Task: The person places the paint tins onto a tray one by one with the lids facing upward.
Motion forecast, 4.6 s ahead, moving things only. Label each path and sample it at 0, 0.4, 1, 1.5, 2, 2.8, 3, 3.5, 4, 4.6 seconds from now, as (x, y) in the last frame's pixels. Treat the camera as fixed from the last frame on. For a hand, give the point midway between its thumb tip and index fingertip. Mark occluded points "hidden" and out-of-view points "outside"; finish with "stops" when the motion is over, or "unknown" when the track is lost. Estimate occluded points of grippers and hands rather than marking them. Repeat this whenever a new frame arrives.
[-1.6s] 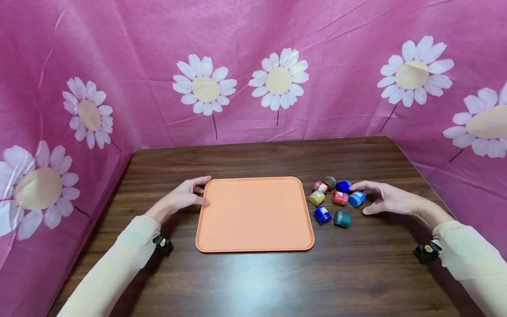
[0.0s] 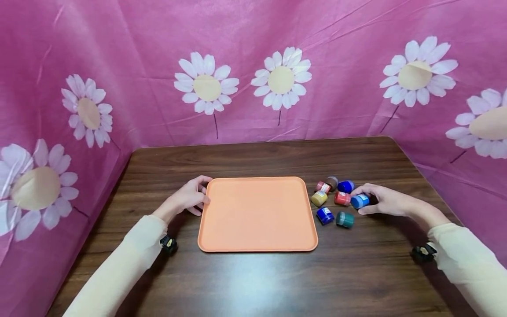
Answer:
light blue paint tin: (360, 201) (361, 200) (355, 186) (318, 173) (268, 171) (233, 178) (230, 181) (224, 184) (221, 186) (220, 189)
right hand: (362, 206) (362, 203) (358, 190) (320, 178) (269, 177) (232, 182) (230, 185) (225, 187) (221, 190) (220, 193)

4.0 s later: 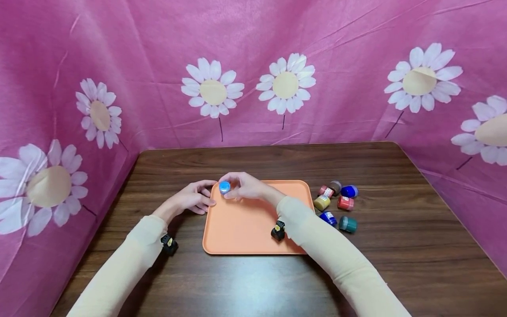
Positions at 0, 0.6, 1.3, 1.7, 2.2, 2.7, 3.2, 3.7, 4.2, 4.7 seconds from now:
right hand: (225, 191) (223, 195) (224, 193) (224, 192) (228, 190) (252, 183) (300, 184) (347, 192) (354, 207) (350, 208)

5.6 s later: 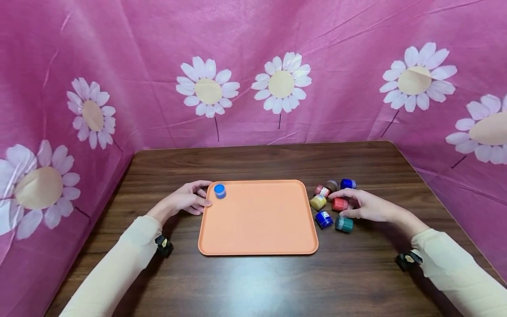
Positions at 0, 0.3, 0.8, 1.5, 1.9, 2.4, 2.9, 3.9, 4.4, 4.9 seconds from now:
red paint tin: (339, 204) (340, 204) (339, 203) (327, 188) (305, 185) (273, 185) (256, 182) (245, 187) stops
right hand: (342, 208) (341, 207) (341, 208) (330, 193) (307, 189) (274, 189) (255, 186) (244, 191) stops

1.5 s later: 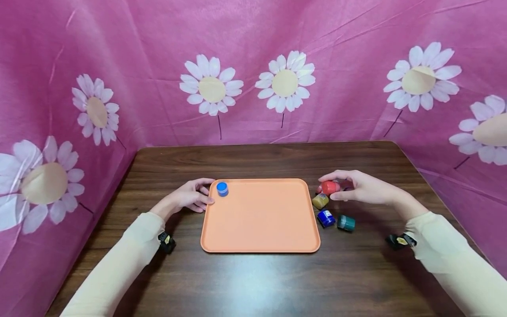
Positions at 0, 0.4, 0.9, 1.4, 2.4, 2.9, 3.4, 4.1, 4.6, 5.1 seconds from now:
red paint tin: (330, 188) (309, 184) (277, 184) (259, 180) (248, 186) (248, 186) (246, 187) stops
right hand: (333, 192) (310, 188) (277, 187) (258, 184) (247, 190) stops

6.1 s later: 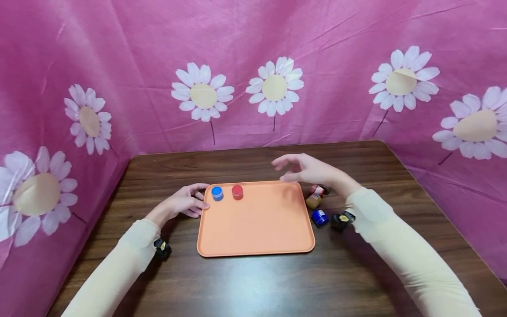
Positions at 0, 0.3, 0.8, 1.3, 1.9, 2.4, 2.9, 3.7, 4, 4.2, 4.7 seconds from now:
dark blue paint tin: (342, 186) (342, 186) (342, 186) (342, 186) (341, 188) (339, 190) (338, 190) (326, 177) (314, 174) (304, 173) (284, 175)
right hand: (283, 174) (320, 173) (356, 181) (349, 190) (345, 191) (343, 192) (342, 192) (331, 180) (317, 176) (308, 176) (285, 177)

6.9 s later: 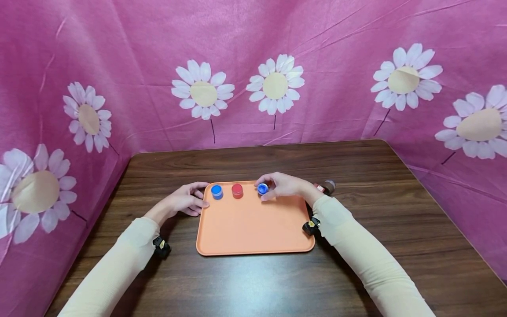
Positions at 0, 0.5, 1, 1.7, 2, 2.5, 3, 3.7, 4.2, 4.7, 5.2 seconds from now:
right hand: (263, 195) (263, 194) (263, 194) (263, 194) (264, 194) (267, 191) (285, 185) (324, 180) (330, 190) stops

